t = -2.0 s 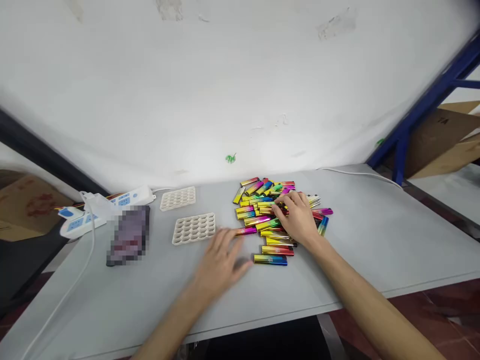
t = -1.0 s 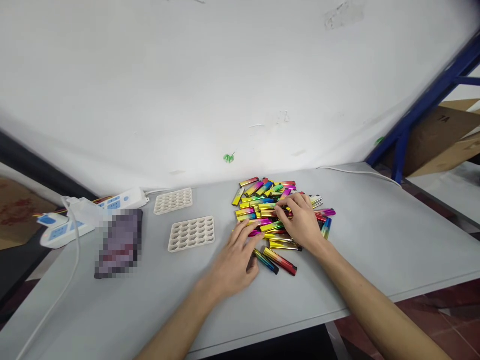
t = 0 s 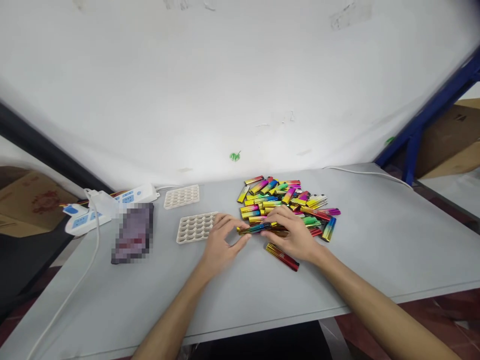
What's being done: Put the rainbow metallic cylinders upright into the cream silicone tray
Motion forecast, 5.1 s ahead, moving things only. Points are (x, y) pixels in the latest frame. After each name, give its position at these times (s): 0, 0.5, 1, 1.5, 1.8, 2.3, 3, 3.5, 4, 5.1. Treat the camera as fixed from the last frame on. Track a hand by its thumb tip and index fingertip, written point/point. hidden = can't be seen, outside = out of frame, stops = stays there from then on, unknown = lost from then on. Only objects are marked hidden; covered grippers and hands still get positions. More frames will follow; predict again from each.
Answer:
cream silicone tray: (197, 227) (198, 228) (200, 239) (206, 246) (206, 247) (231, 267) (247, 273) (245, 277) (246, 276) (238, 265)
blue and gold metallic cylinder: (257, 229) (286, 214) (288, 210) (296, 215) (297, 212) (297, 211) (230, 242) (222, 248) (223, 251) (214, 248)
left hand: (248, 234)/(249, 230) (236, 228)/(238, 222) (199, 265)/(196, 251) (203, 265)/(197, 245) (204, 267)/(198, 249) (224, 285)/(221, 270) (235, 292)/(236, 273) (235, 294)/(236, 275) (235, 291)/(235, 274) (227, 283)/(226, 266)
right hand: (264, 234)/(261, 224) (284, 210)/(284, 211) (279, 209)/(286, 207) (295, 197)/(296, 222) (295, 197)/(298, 221) (295, 195)/(297, 219) (225, 244)/(240, 243) (216, 254)/(223, 245) (218, 257)/(225, 247) (281, 254)/(282, 253)

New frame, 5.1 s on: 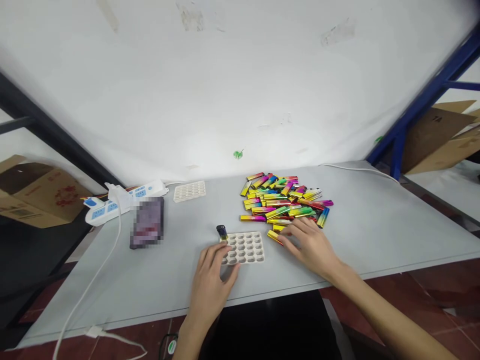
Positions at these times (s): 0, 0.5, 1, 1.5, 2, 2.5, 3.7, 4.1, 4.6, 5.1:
red and gold metallic cylinder: (279, 240) (286, 233) (288, 192) (288, 194) (286, 196) (292, 197) (295, 199) (281, 196) (229, 226) (229, 228)
right hand: (280, 237)/(281, 237) (296, 237)/(298, 233) (280, 191)/(284, 183) (280, 197)/(278, 192) (279, 197)/(275, 195) (291, 188)/(280, 202) (294, 186)/(283, 206) (279, 197)/(275, 202) (228, 229)/(233, 225) (230, 234)/(232, 226)

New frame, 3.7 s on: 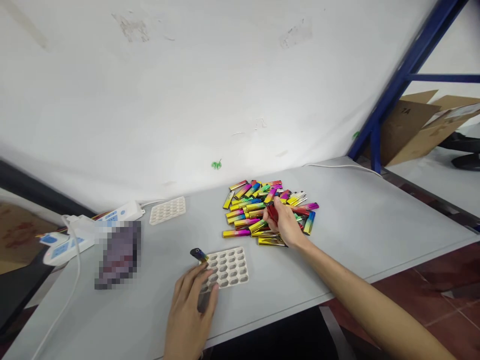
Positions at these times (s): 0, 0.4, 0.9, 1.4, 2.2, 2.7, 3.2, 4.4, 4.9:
cream silicone tray: (226, 268) (225, 269) (227, 275) (227, 275) (228, 271) (227, 272) (228, 272) (228, 271) (235, 277)
red and gold metallic cylinder: (273, 213) (255, 212) (195, 258) (197, 258) (204, 260) stops
green and gold metallic cylinder: (258, 226) (258, 226) (258, 226) (258, 226) (260, 226) (254, 224) (256, 226) (252, 227) (233, 249)
left hand: (213, 288)/(212, 273) (215, 289)/(213, 272) (218, 294)/(216, 276) (218, 295)/(217, 277) (218, 294)/(218, 276) (218, 294)/(218, 277) (218, 293)/(218, 277) (218, 293)/(218, 278) (221, 301)/(225, 283)
right hand: (273, 197)/(265, 220) (258, 211)/(255, 216) (204, 255)/(211, 248) (208, 260)/(211, 250) (271, 224)/(265, 218) (248, 212)/(252, 214) (255, 208)/(259, 235) (254, 212)/(251, 236) (227, 254)/(236, 243)

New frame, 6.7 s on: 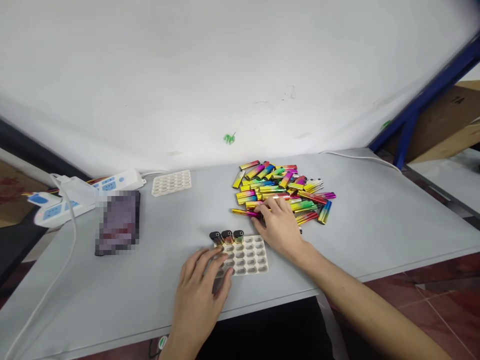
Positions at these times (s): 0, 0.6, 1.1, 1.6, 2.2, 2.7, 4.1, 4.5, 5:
magenta and gold metallic cylinder: (245, 212) (276, 204) (279, 217) (274, 222) (248, 229) (244, 234) stops
gold metallic cylinder: (288, 235) (288, 235) (288, 235) (288, 235) (288, 235) (288, 235) (282, 185) (280, 202) (271, 204)
right hand: (255, 217)/(256, 213) (274, 197)/(270, 208) (277, 200)/(276, 227) (273, 206)/(272, 232) (239, 239)/(249, 225) (236, 246)/(241, 228) (277, 180)/(271, 188) (277, 186)/(275, 217) (266, 196)/(265, 209)

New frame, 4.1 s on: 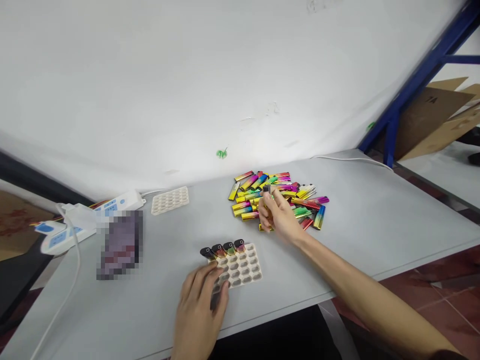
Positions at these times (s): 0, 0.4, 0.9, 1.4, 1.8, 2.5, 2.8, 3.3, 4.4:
gold metallic cylinder: (267, 200) (269, 216) (261, 219) (266, 222) (266, 222) (248, 235) (247, 239) (249, 244) (249, 245)
right hand: (265, 193)/(262, 200) (268, 197)/(268, 227) (257, 208)/(259, 221) (261, 209)/(268, 233) (261, 207)/(268, 232) (246, 230)/(249, 224) (242, 239)/(248, 232) (245, 253)/(248, 242) (248, 233)/(246, 236)

